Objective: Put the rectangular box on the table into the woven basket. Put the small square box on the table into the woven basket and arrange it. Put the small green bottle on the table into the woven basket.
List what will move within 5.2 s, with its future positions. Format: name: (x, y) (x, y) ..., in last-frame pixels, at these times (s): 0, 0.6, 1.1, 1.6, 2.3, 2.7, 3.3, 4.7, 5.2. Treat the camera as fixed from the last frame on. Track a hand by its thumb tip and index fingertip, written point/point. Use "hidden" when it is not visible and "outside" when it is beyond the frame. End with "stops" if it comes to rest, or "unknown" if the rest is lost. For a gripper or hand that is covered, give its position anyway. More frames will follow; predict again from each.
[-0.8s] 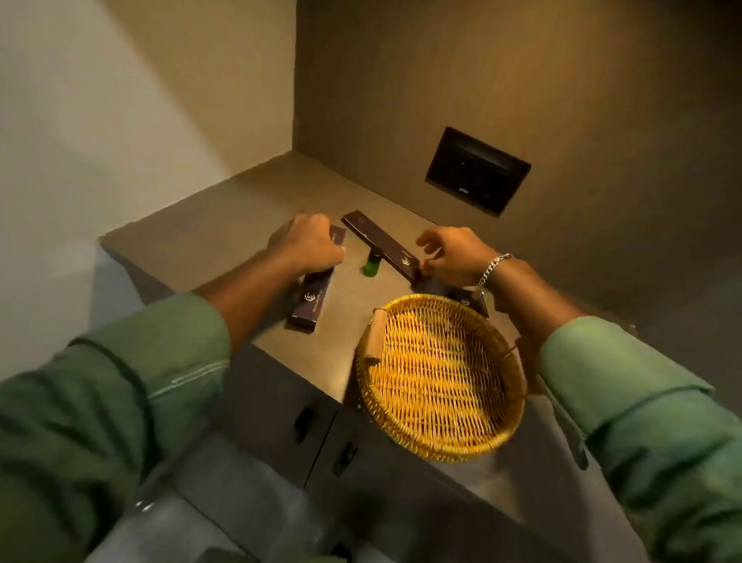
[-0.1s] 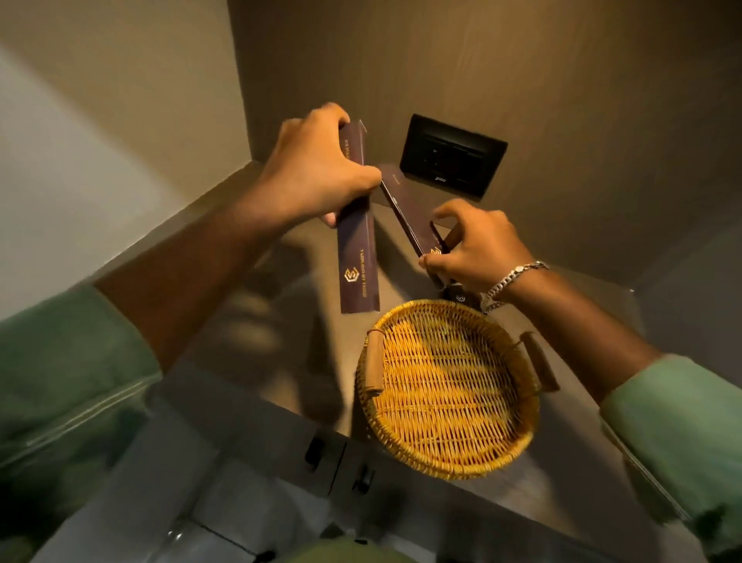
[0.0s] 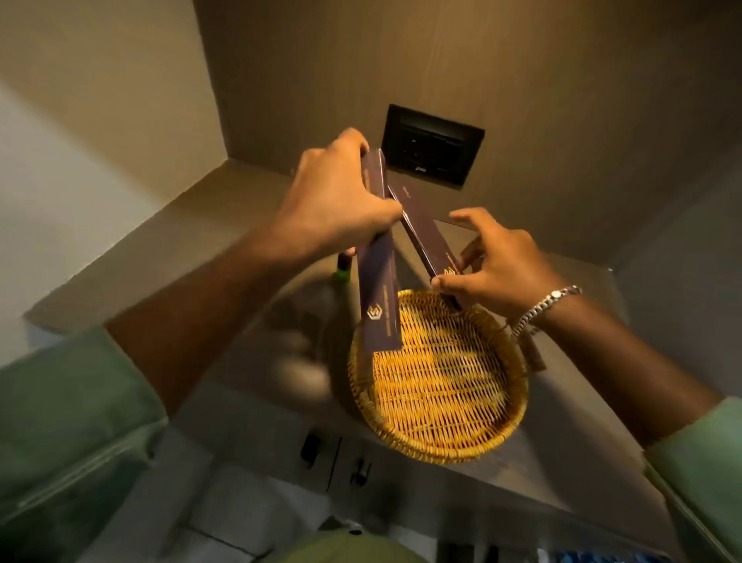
long narrow dark purple box: (377, 253) (398, 352) (401, 358) stops
long flat dark purple box: (425, 238) (473, 331) (499, 356) stops
small square dark purple box: hidden (498, 273) (498, 273) (495, 267) (474, 407) (456, 419) (465, 430) stops
small square dark purple box: (451, 287) (451, 287) (451, 287) (465, 290) hidden hidden (447, 364) (446, 375) (446, 375)
small green bottle with black cap: (343, 267) (343, 267) (343, 267) (343, 267) (343, 267) (343, 267) (343, 267) (348, 266) (405, 243)
left hand: (398, 206)/(373, 159) (414, 311)/(383, 265) (471, 255)/(447, 217) (480, 286)/(475, 264) (479, 346)/(466, 325) (472, 372)/(465, 346) (449, 379)/(453, 349) (406, 382)/(396, 354) (386, 379)/(378, 360)
right hand: (431, 285)/(449, 216) (462, 377)/(479, 331) (518, 296)/(519, 271) (496, 287)/(490, 262) (453, 439)/(470, 401) (433, 432)/(461, 415) (465, 372)/(482, 365) (334, 256)/(334, 241) (406, 237)/(403, 226)

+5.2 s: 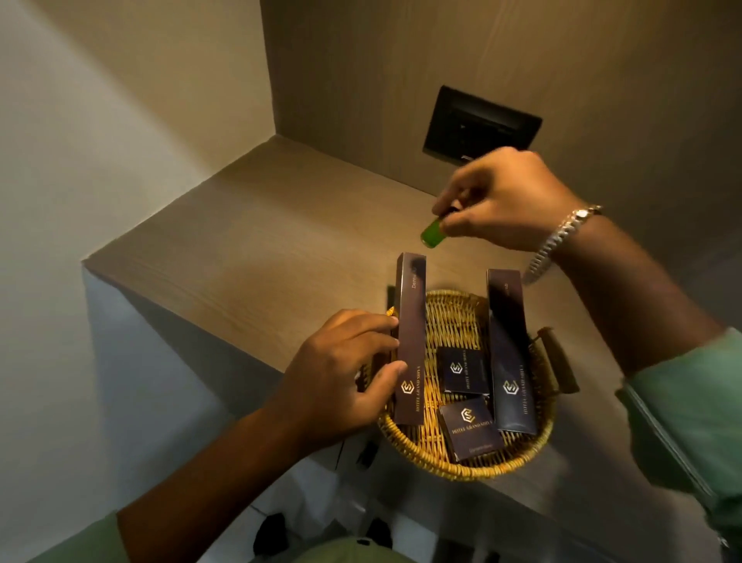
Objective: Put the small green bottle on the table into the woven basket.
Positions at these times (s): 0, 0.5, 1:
small green bottle with black cap: (437, 230) (458, 324) (463, 329)
left hand: (400, 365)/(395, 345) (402, 361)/(397, 343) (385, 349)/(388, 335)
right hand: (438, 224)/(437, 212) (454, 331)/(445, 312) (553, 355)/(558, 355)

